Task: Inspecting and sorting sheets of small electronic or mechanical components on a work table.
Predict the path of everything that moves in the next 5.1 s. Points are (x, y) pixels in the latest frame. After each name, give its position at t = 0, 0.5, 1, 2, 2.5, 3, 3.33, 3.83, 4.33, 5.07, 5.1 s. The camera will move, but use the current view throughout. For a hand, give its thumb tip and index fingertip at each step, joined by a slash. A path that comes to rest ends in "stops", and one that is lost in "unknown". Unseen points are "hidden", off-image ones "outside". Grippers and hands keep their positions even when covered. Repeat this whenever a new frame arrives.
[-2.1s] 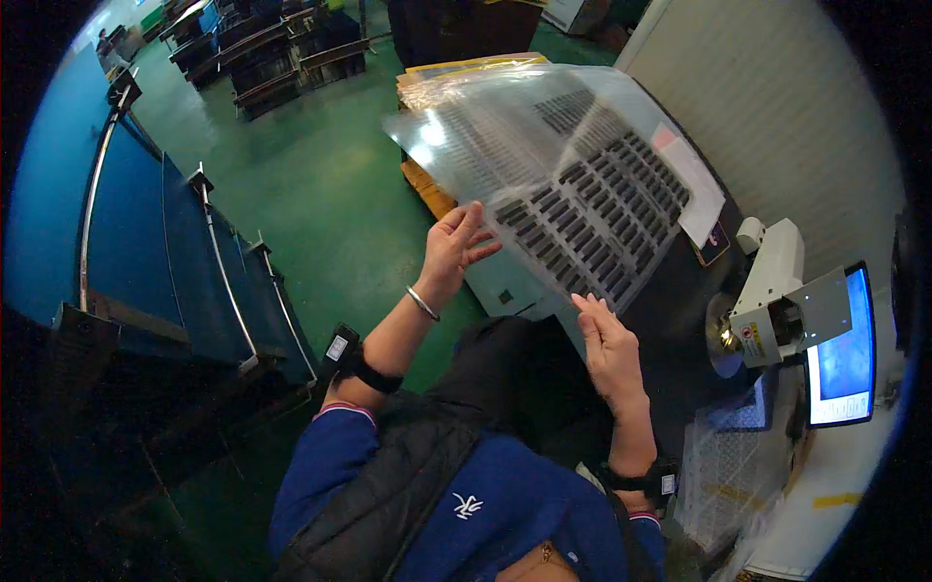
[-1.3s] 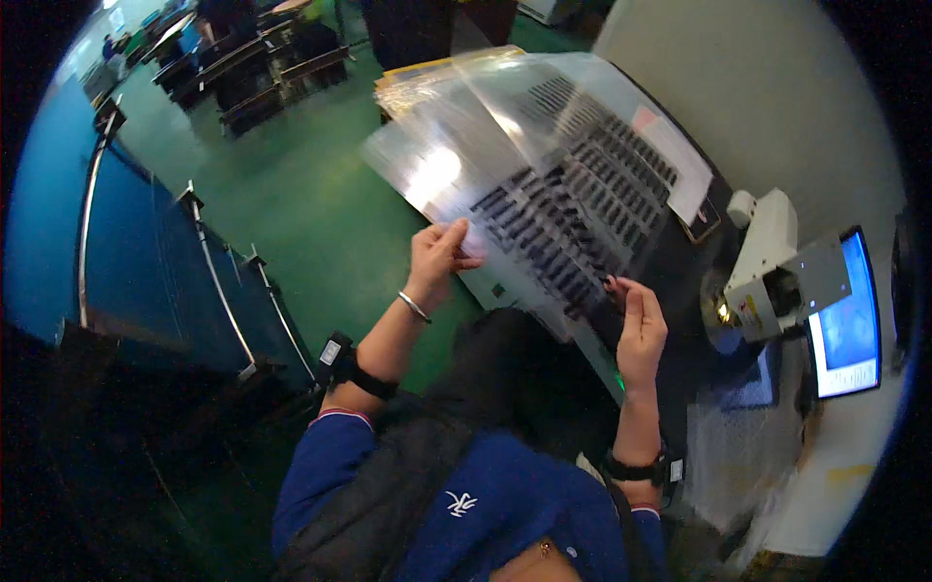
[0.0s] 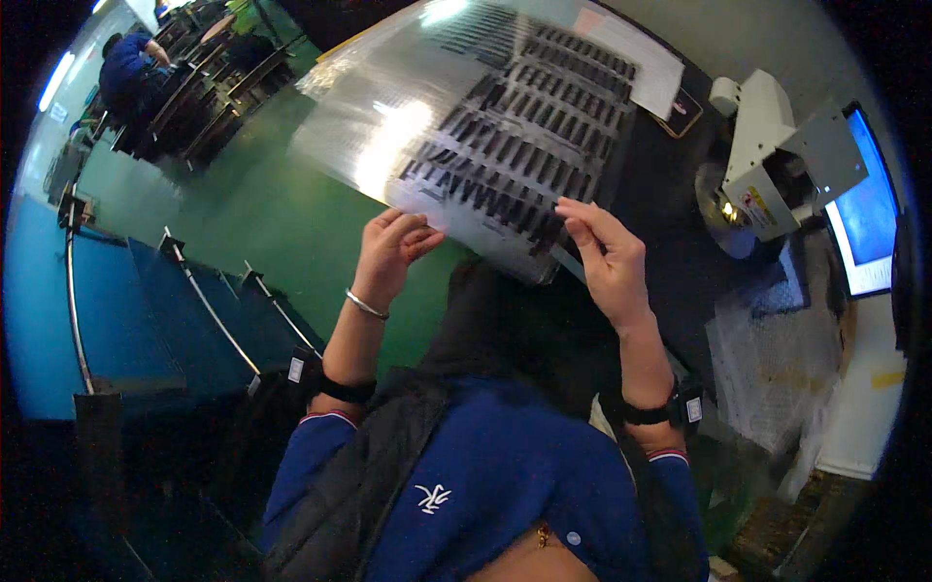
transparent film sheet with black bars: (454, 124) (451, 115) (478, 103) (517, 111) (624, 89) outside (666, 2) (669, 10) (683, 48) stops
left hand: (419, 211)/(422, 217) (435, 211)/(437, 228) (441, 180)/(441, 201) (514, 206)/(527, 223) (518, 210)/(518, 219) (520, 89)/(535, 76) (432, 105)/(448, 75) (485, 153)/(440, 78) (479, 201)/(433, 122) (418, 180)/(406, 129) (401, 173)/(394, 129)
right hand: (574, 221)/(568, 208) (548, 242)/(545, 231) (556, 226)/(552, 209) (539, 234)/(536, 195) (746, 158)/(740, 135) (865, 258)/(865, 231) (853, 253)/(854, 229) (846, 268)/(852, 247) (814, 292)/(820, 271) (813, 309)/(821, 287) (812, 310)/(821, 288)

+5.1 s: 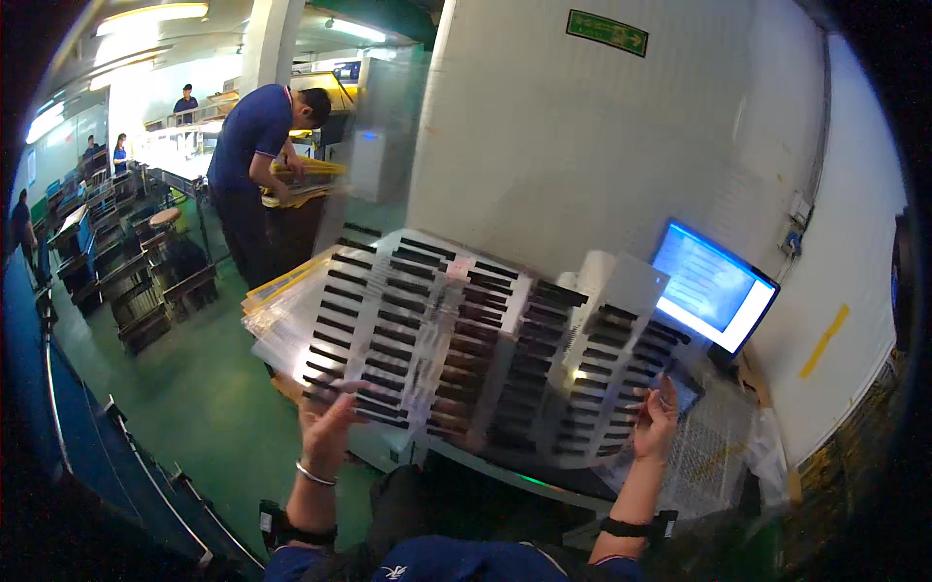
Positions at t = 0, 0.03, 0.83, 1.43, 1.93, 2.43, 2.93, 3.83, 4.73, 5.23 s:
transparent film sheet with black bars: (492, 291) (491, 292) (324, 315) (360, 318) (429, 305) (410, 380) (408, 385) (401, 390) (409, 396) (391, 389)
left hand: (348, 399)/(338, 367) (338, 395)/(331, 367) (240, 252)/(238, 248) (288, 207)/(290, 167) (445, 172)/(449, 154) (378, 402)/(373, 394) (363, 455)/(378, 455) (383, 447)/(395, 467) (389, 454)/(402, 476) (390, 472)/(399, 494)
right hand: (657, 391)/(659, 373) (657, 392)/(659, 374) (479, 418)/(480, 389) (468, 392)/(485, 335) (490, 389)/(483, 373) (484, 414)/(477, 408) (494, 405)/(489, 400) (491, 408)/(494, 395) (497, 405)/(501, 396) (493, 470)/(486, 478)

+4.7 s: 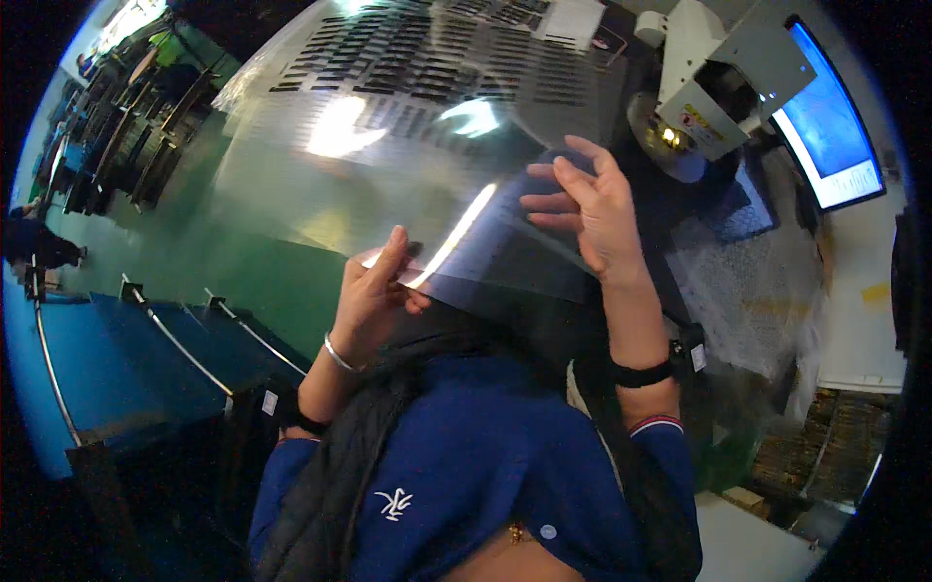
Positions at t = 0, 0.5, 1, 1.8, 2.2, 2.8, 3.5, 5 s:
transparent film sheet with black bars: (422, 138) (400, 131) (428, 151) (401, 157) (381, 165) (477, 203) (507, 216) (532, 200)
left hand: (396, 232)/(418, 261) (402, 256)/(418, 283) (406, 263)/(426, 296) (360, 247)/(381, 252) (269, 241)/(269, 224) (262, 259)/(256, 244) (273, 253)/(261, 236) (294, 242)/(279, 223)
right hand: (564, 159)/(568, 143) (547, 255)/(535, 262) (529, 323)/(537, 357) (546, 263)/(553, 233) (567, 276)/(571, 246) (564, 373)/(559, 355) (598, 367)/(583, 384) (618, 352)/(603, 371)

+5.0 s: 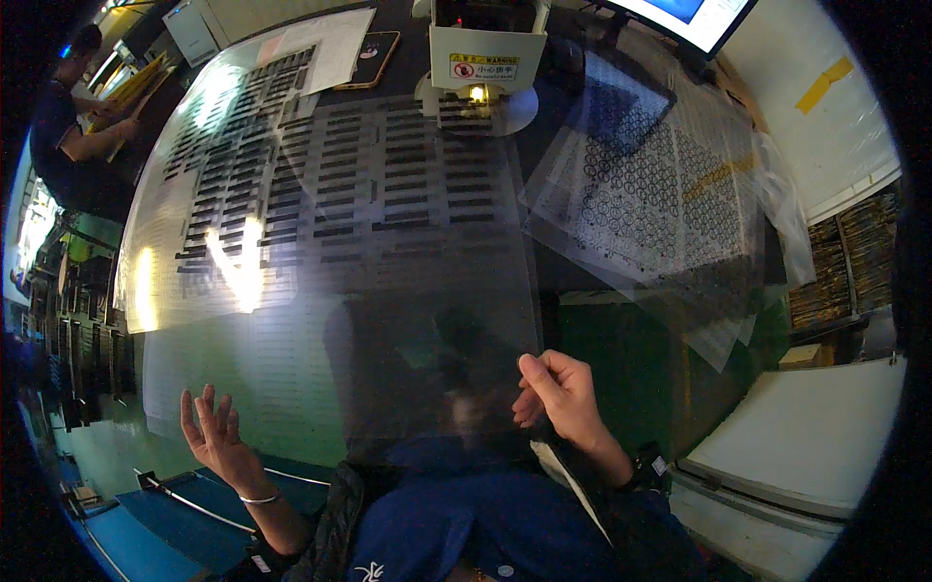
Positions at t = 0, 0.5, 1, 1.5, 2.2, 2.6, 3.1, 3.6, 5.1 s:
transparent film sheet with black bars: (347, 265) (345, 263) (344, 264) (336, 286) (345, 269) (349, 262) (348, 258) (349, 256) (258, 314)
left hand: (197, 406)/(186, 393) (196, 404)/(186, 391) (196, 406)/(187, 392) (193, 426)/(185, 410) (204, 404)/(181, 391) (203, 395)/(181, 382) (202, 392)/(182, 379) (202, 390)/(184, 376) (209, 440)/(196, 433)
right hand: (528, 361)/(528, 385) (525, 357)/(527, 384) (524, 357)/(526, 384) (499, 418)/(489, 389) (512, 372)/(503, 368) (517, 362)/(507, 357) (519, 355)/(509, 352) (519, 353)/(510, 350) (455, 365)/(447, 309)

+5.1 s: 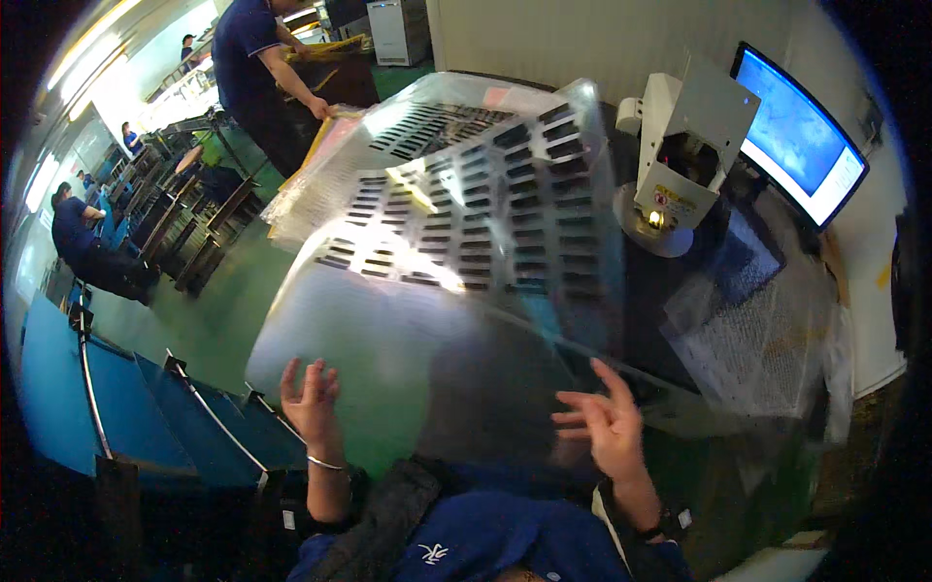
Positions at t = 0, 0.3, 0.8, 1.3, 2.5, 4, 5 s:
transparent film sheet with black bars: (451, 298) (622, 344) (670, 403) (680, 392) (682, 383) (686, 381) (683, 395)
left hand: (313, 371)/(297, 358) (402, 395)/(403, 368) (494, 416)/(486, 423) (520, 403)/(508, 416) (522, 386)/(512, 398) (522, 387)/(513, 398) (526, 418)/(528, 407)
right hand: (589, 400)/(599, 360) (734, 459)/(754, 429) (760, 508)/(778, 486) (773, 504)/(793, 481) (777, 498)/(797, 478) (776, 498)/(798, 476) (764, 521)/(797, 490)

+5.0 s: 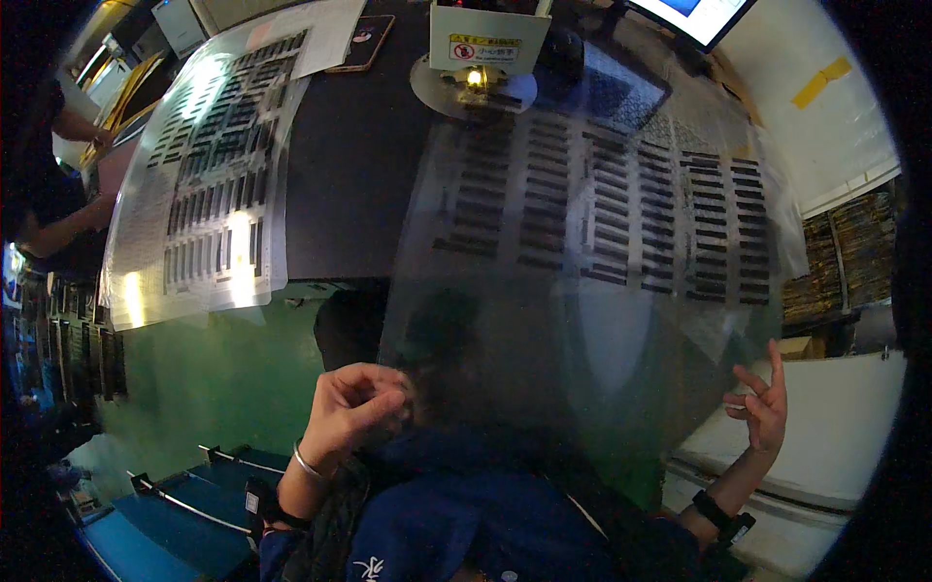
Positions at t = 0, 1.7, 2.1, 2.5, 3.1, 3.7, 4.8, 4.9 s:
transparent film sheet with black bars: (590, 288) (596, 273) (583, 266) (637, 296) (637, 260) (331, 218) (287, 271) (298, 265)
left hand: (400, 399)/(399, 382) (396, 373)/(397, 355) (411, 349)/(417, 342) (445, 350)/(440, 323) (306, 117)/outside (152, 324)/(147, 324) (186, 418)/(188, 403) (180, 419)/(181, 403)
right hand: (749, 395)/(775, 345) (751, 379)/(776, 329) (748, 380)/(770, 328) (787, 359)/(798, 327) unknown

